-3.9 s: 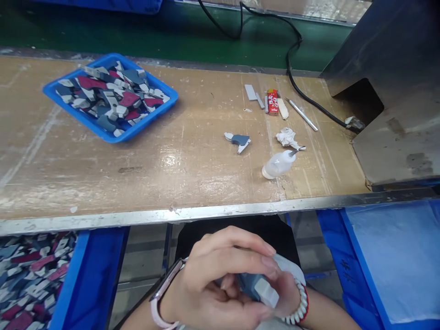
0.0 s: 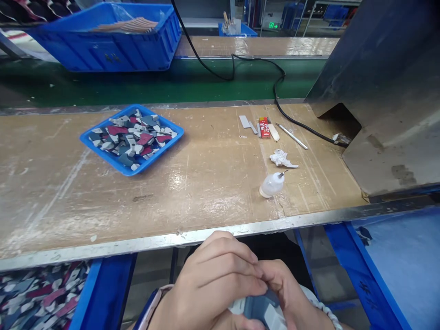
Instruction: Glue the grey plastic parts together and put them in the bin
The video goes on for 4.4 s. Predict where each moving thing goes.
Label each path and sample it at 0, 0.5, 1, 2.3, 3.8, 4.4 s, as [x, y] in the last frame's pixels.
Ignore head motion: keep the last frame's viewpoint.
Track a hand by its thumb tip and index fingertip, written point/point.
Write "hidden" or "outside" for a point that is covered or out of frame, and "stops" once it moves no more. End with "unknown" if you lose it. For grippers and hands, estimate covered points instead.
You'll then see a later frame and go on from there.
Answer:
grey and white plastic part: [260, 308] [261, 293] [272, 300] [231, 228] [227, 189] [226, 189]
left hand: outside/[270, 299] [273, 305]/[259, 282] [276, 308]/[257, 267] [219, 223]/[227, 217] [216, 201]/[222, 192] [208, 205]/[221, 193]
right hand: outside/[238, 313] [266, 292]/[239, 276] [273, 245]/[253, 308] [270, 263]/[265, 223] [260, 195]/[267, 186] [265, 195]/[266, 182]

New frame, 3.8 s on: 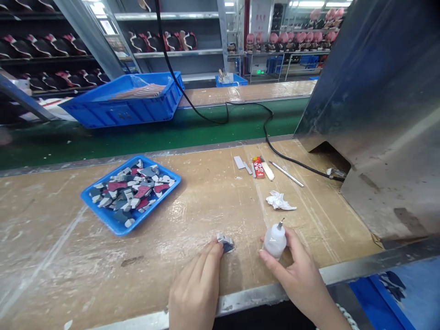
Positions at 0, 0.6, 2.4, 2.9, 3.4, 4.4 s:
grey and white plastic part: [225, 244] [225, 245] [225, 248] [227, 249] [228, 258] [236, 255]
translucent glue bottle: [275, 241] [272, 247] hidden hidden [274, 242] [293, 273]
left hand: [214, 262]/[220, 248] [205, 268]/[220, 251] [217, 270]/[226, 260] [216, 272]/[226, 272] [219, 272]/[229, 268] [233, 265]/[236, 266]

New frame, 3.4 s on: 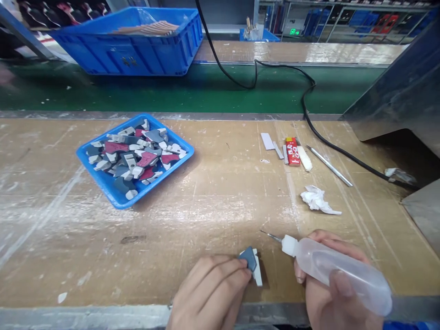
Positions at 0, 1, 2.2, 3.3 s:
grey and white plastic part: [250, 262] [262, 261] [255, 259] hidden
translucent glue bottle: [337, 271] outside outside [343, 300]
left hand: [238, 280]/[252, 278] [258, 275]/[261, 275] [250, 266]/[250, 273] unknown
right hand: [334, 270]/[327, 248] [316, 312]/[342, 300] outside unknown

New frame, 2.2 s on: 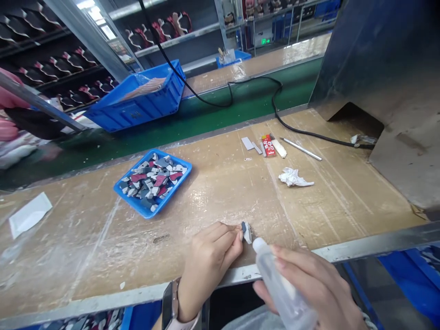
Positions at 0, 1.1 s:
grey and white plastic part: [245, 231] outside
translucent glue bottle: [282, 288] [276, 225]
left hand: [240, 235]/[243, 242] outside
right hand: [271, 270]/[274, 266] outside

